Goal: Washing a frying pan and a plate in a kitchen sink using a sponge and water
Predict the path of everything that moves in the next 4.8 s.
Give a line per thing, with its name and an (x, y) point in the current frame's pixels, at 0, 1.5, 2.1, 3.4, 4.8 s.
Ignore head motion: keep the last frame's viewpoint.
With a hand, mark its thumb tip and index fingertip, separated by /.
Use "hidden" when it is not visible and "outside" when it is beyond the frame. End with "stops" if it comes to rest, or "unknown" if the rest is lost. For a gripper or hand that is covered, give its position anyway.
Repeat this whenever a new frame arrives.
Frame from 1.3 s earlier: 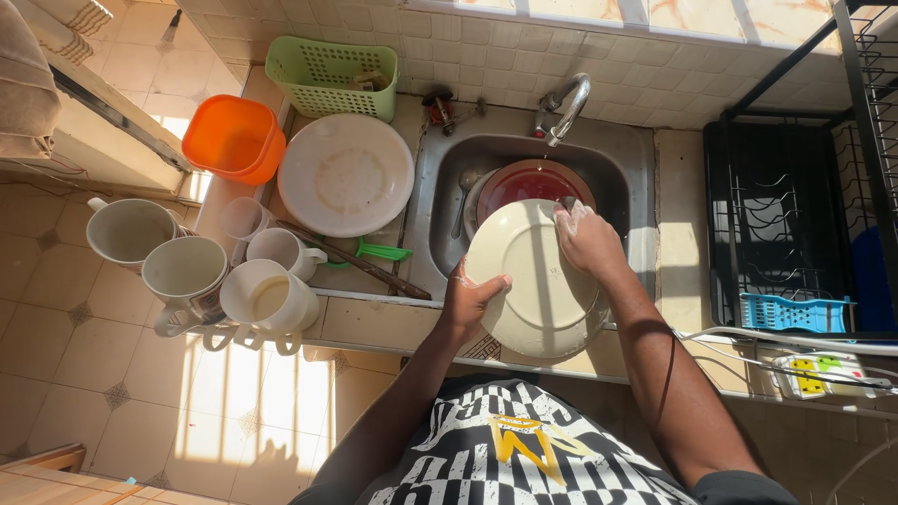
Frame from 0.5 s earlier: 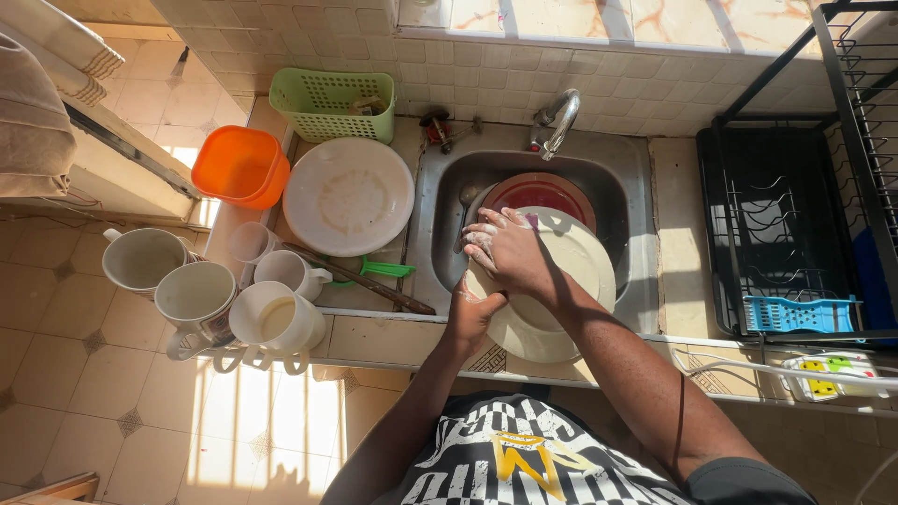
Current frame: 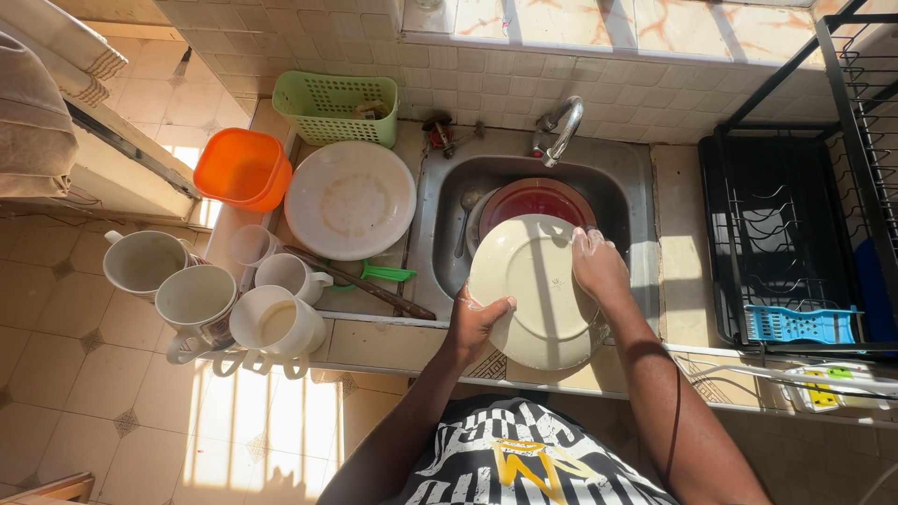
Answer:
cream ceramic plate: (537, 292) (546, 314) (547, 311) (550, 311) (555, 309)
pink sponge: hidden hidden hidden (518, 240) (526, 268)
left hand: (523, 300)/(501, 269) (512, 299)/(489, 279) (519, 298)/(495, 285) stops
right hand: (576, 232)/(580, 239) (470, 278)/(476, 264) (579, 246)/(585, 251) (525, 242)/(527, 234) (502, 277)/(507, 275)

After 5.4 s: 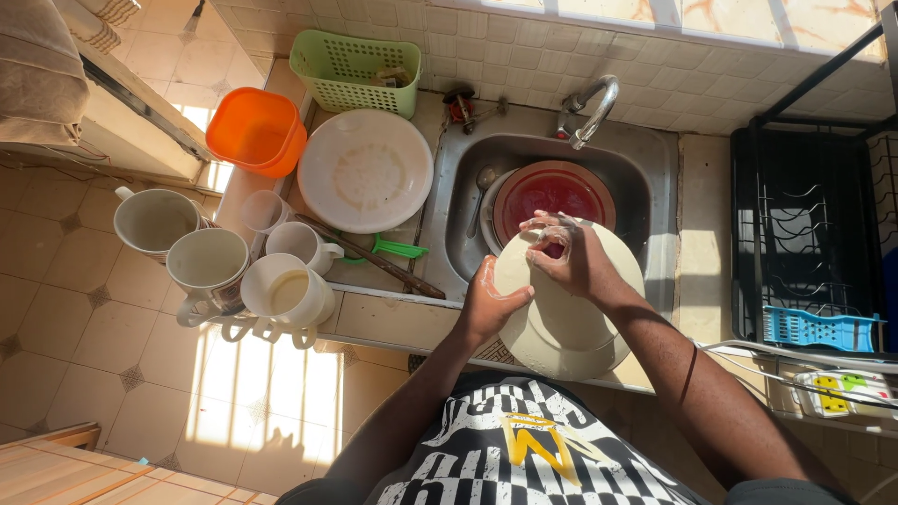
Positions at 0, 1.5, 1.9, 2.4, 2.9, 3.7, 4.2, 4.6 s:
pink sponge: (553, 248) hidden (584, 231) hidden hidden hidden hidden hidden
right hand: (529, 260)/(532, 258) (618, 246)/(612, 255) (575, 230)/(574, 230) (503, 244)/(507, 239) (587, 225)/(595, 239) (508, 225)/(508, 227) (606, 230)/(610, 245) (592, 231)/(594, 235)

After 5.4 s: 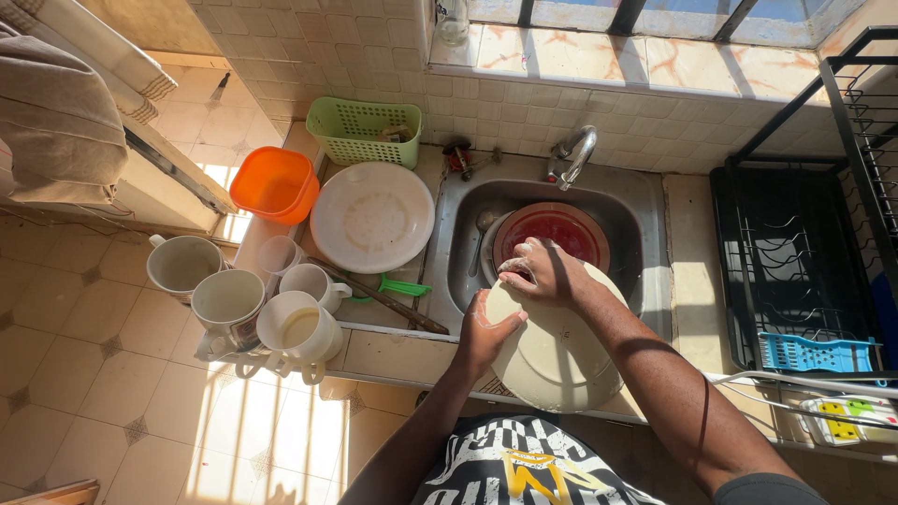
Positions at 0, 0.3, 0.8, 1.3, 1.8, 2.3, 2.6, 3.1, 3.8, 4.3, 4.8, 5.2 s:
pink sponge: hidden (503, 281) hidden hidden hidden hidden hidden hidden hidden hidden (536, 256) hidden
right hand: (504, 278)/(507, 277) (491, 282)/(501, 282) (604, 280)/(598, 289) (533, 262)/(542, 259) (530, 261)/(536, 271) (617, 286)/(612, 287) (543, 259)/(552, 261) (537, 259)/(543, 264) (626, 299)/(623, 292) (612, 275)/(608, 284) (501, 280)/(499, 271) (501, 288)/(504, 275)

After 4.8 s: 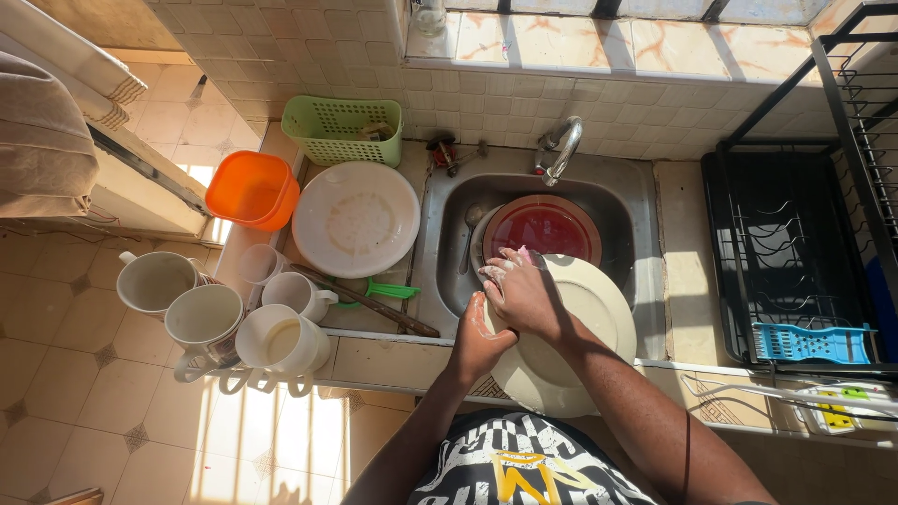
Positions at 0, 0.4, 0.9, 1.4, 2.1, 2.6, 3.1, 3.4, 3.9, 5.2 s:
pink sponge: (522, 255) hidden hidden hidden hidden hidden (610, 299) (605, 291) (585, 272) (547, 268)
right hand: (486, 282)/(485, 272) (488, 290)/(491, 276) (569, 260)/(572, 275) (608, 285)/(604, 279) (489, 279)/(493, 275) (598, 279)/(598, 274) (585, 294)/(603, 289) (576, 291)/(596, 276) (559, 278)/(575, 254) (529, 265)/(533, 254)

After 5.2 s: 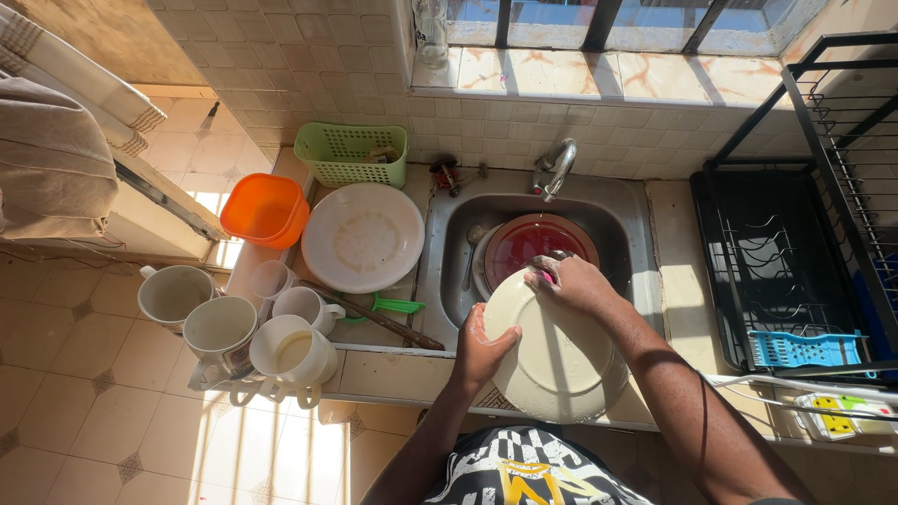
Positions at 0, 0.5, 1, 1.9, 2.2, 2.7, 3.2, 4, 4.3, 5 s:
pink sponge: (547, 278) (607, 300) hidden hidden hidden hidden hidden hidden hidden hidden
right hand: (530, 275)/(534, 266) (596, 296)/(592, 292) (567, 275)/(575, 279) (592, 283)/(588, 281) (617, 313)/(609, 305) (551, 267)/(558, 267) (501, 290)/(498, 287) (544, 270)/(550, 276) (516, 282)/(517, 275) (495, 296)/(495, 282)

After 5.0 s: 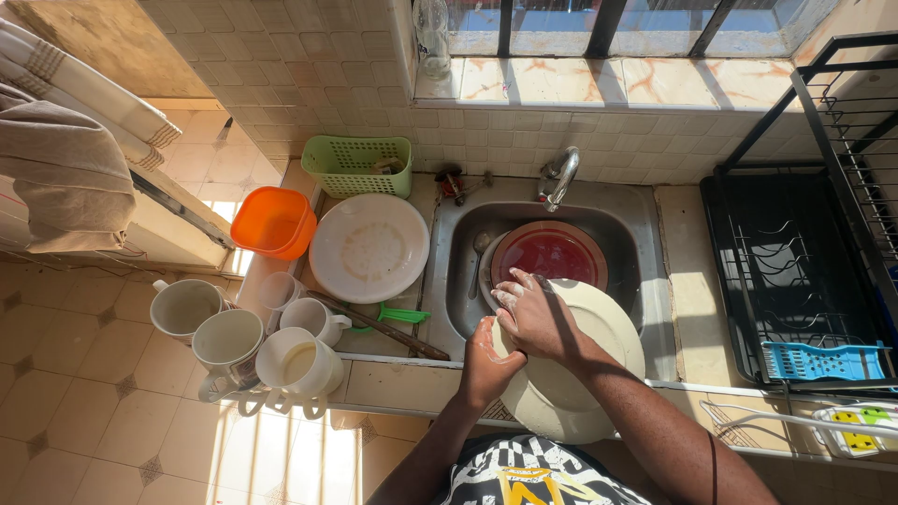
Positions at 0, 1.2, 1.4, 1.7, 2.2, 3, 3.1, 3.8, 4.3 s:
pink sponge: hidden (604, 376) (613, 363) (589, 324) hidden hidden hidden hidden (581, 285)
right hand: (501, 309)/(501, 294) (592, 371)/(614, 338) (558, 372)/(575, 338) (535, 340)/(553, 298) (548, 311)/(553, 284) (522, 289)/(529, 275) (496, 308)/(498, 292) (498, 301)/(501, 290) (561, 285)/(576, 285)

